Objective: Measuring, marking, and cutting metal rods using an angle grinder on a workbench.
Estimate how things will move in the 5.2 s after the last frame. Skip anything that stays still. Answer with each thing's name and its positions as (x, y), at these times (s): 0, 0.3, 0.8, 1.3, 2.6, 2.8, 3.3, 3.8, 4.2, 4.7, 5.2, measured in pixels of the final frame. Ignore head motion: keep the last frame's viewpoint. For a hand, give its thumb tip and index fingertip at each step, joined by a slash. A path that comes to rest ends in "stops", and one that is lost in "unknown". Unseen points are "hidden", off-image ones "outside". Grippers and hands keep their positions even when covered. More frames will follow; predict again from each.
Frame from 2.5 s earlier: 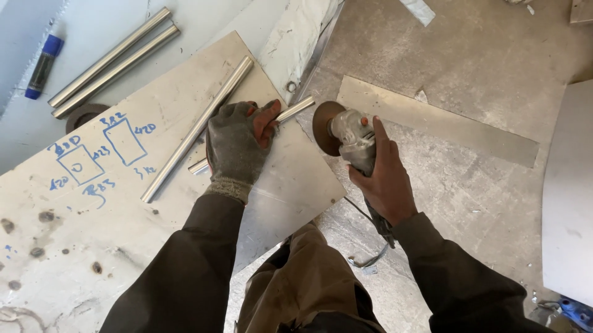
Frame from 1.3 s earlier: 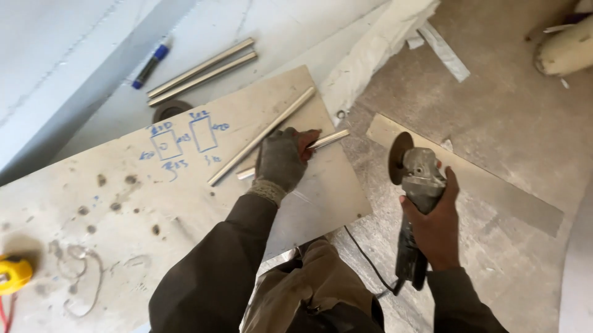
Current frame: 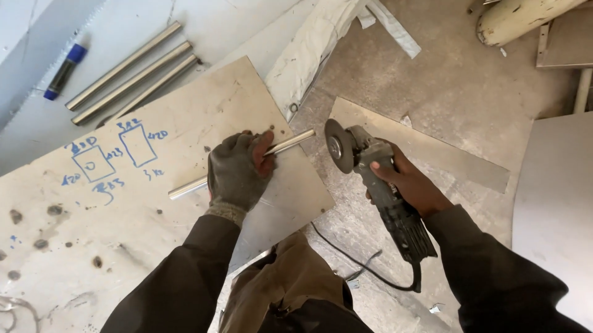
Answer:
angle grinder: (382, 185) (372, 181) (364, 178) (361, 176) (359, 184) (358, 182) (355, 181) (353, 182) (362, 189) (356, 177) (353, 178)
left hand: (275, 151)/(269, 140) (275, 152)/(270, 140) (275, 149)/(267, 145) (273, 151)/(265, 152) (271, 149)/(271, 138) (271, 151)/(273, 142) (273, 148)/(272, 144) (274, 145)/(271, 140) (272, 151)/(275, 139) (272, 150)/(273, 141) (270, 150)/(274, 144)
right hand: (373, 161)/(375, 138) (362, 153)/(357, 139) (353, 157)/(351, 140) (350, 157)/(349, 139) (346, 160)/(346, 141) (340, 161)/(343, 139) (342, 163)/(344, 141) (340, 158)/(341, 140) (351, 164)/(353, 147) (343, 157)/(344, 134) (339, 158)/(340, 135)

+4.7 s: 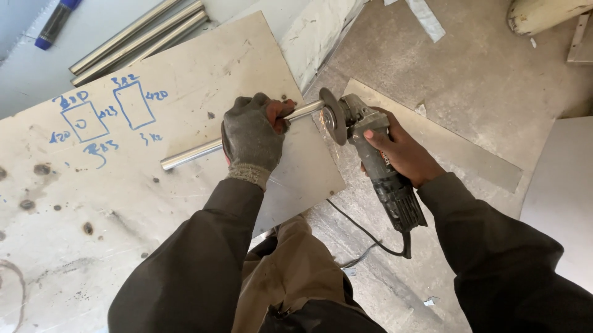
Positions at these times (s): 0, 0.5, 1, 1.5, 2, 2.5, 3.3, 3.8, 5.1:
left hand: (284, 122)/(287, 111) (283, 121)/(288, 114) (287, 116)/(290, 104) (288, 116)/(292, 107) (289, 114)/(287, 106) (280, 107)/(283, 96) (289, 114)/(285, 111) (288, 107)/(278, 107) (285, 112)/(282, 106)

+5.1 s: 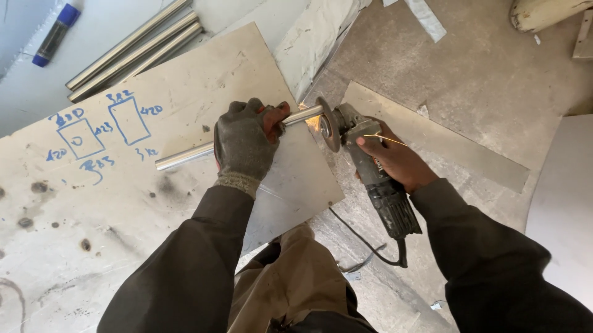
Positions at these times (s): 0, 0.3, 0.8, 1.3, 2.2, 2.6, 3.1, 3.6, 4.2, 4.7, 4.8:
angle grinder: (371, 166) (385, 166) (373, 153) (366, 147) (369, 144) (366, 155) (362, 149) (360, 136) (358, 138) (359, 139) (363, 150)
left hand: (281, 123)/(278, 117) (281, 131)/(286, 108) (280, 123)/(277, 115) (288, 126)/(277, 114) (286, 122)/(276, 106) (281, 113)/(267, 106) (284, 122)/(273, 108) (282, 111)/(265, 101) (280, 117)/(275, 108) (281, 111)/(272, 102) (273, 112)/(271, 100)
right hand: (359, 143)/(361, 124) (359, 137)/(378, 115) (358, 154)/(384, 110) (352, 149)/(382, 107) (355, 145)/(388, 109) (354, 157)/(386, 122) (347, 155)/(381, 120) (344, 143)/(379, 104) (346, 144)/(388, 109) (346, 143)/(390, 111) (346, 155)/(392, 123)

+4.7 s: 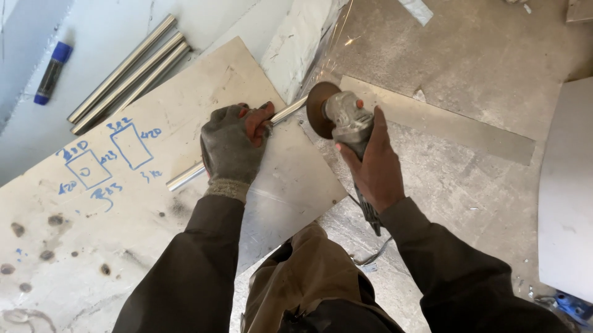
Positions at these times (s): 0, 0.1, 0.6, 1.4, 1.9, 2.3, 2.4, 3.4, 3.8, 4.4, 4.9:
angle grinder: (351, 136) (356, 147) (312, 148) (132, 201) (69, 228) (65, 255) (70, 253) (82, 244) (79, 252) (82, 260) (82, 260)
steel tube: (238, 142) (237, 143) (236, 165) (236, 165) (268, 175) (244, 186) (236, 182) (202, 169) (190, 180) (181, 167) (215, 139)
left hand: (272, 119)/(262, 112) (264, 121)/(261, 111) (296, 190)/(291, 155) (170, 233)/(176, 223) (125, 259)/(90, 264) (111, 275)/(76, 285) (117, 276)/(69, 286) (120, 265)/(68, 276) (117, 271)/(50, 288) (88, 241)/(52, 217) (131, 101)/(138, 107)
right hand: (339, 142)/(377, 105) (340, 153)/(381, 117) (315, 99)/(337, 99) (214, 308)/(189, 251) (281, 184)/(263, 170) (252, 189)/(244, 180) (244, 185)/(236, 178) (221, 164)/(193, 165) (203, 183)/(187, 175) (202, 165)/(176, 163) (231, 142)/(209, 142)

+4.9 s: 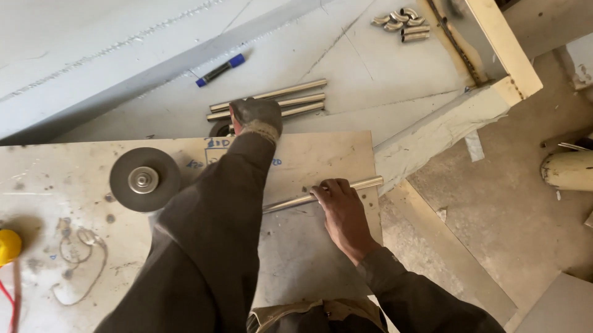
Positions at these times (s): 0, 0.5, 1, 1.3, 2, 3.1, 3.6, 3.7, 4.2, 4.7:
angle grinder: (153, 199) (153, 199) (153, 199) (153, 199) (153, 199) (153, 199) (153, 199) (153, 199) (191, 245) (416, 256)
steel tube: (320, 196) (362, 181) (350, 184) (318, 208) (225, 214) (212, 196) (7, 213) outside (67, 238) (332, 288)
steel tube: (283, 114) (286, 99) (207, 57) (60, 76) (72, 201) (98, 214) stops
left hand: (270, 130)/(269, 134) (277, 106)/(272, 112) (214, 96)/(219, 88) (68, 130)/(64, 131) (70, 215)/(57, 207) outside (24, 252)/(20, 232) (13, 248)/outside (80, 274)/(82, 273) (343, 302)/(347, 273)
right hand: (327, 203)/(313, 195) (374, 192)/(363, 178) (362, 209)/(357, 191) (317, 248)/(310, 219) (208, 231)/(217, 195) (147, 227)/(162, 202) (72, 239)/(87, 213) (140, 228)/(169, 212) (149, 256)/(166, 246) (405, 252)/(387, 243)

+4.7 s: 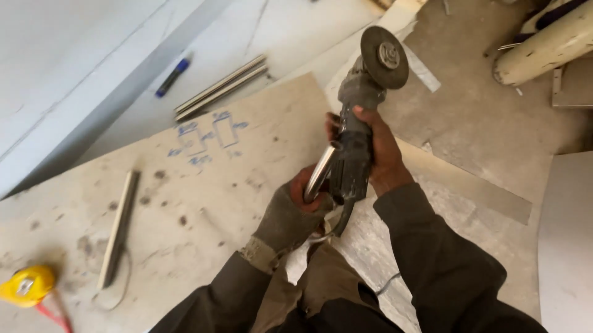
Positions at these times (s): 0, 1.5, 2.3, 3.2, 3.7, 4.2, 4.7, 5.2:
angle grinder: (361, 116) (426, 122) (429, 127) (412, 154) (402, 159) (401, 163) (414, 163) (418, 169)
steel tube: (317, 180) (253, 159) (308, 156) (305, 154) (301, 157) (301, 156) (292, 117) (313, 149)
steel tube: (120, 228) (264, 152) (330, 80) (330, 80) (330, 80) (330, 80) (327, 77) (321, 43)
left hand: (329, 187)/(321, 160) (265, 167)/(251, 170) (333, 145)/(325, 130) (334, 143)/(332, 134) (329, 147)/(324, 144) (330, 149)/(323, 146) (318, 106)/(303, 101) (342, 137)/(335, 140)
right hand: (345, 107)/(334, 114) (419, 117)/(407, 127) (421, 126)/(420, 117) (403, 154)/(407, 116) (393, 163)/(403, 124) (391, 168)/(401, 128) (405, 171)/(416, 134) (409, 174)/(420, 134)

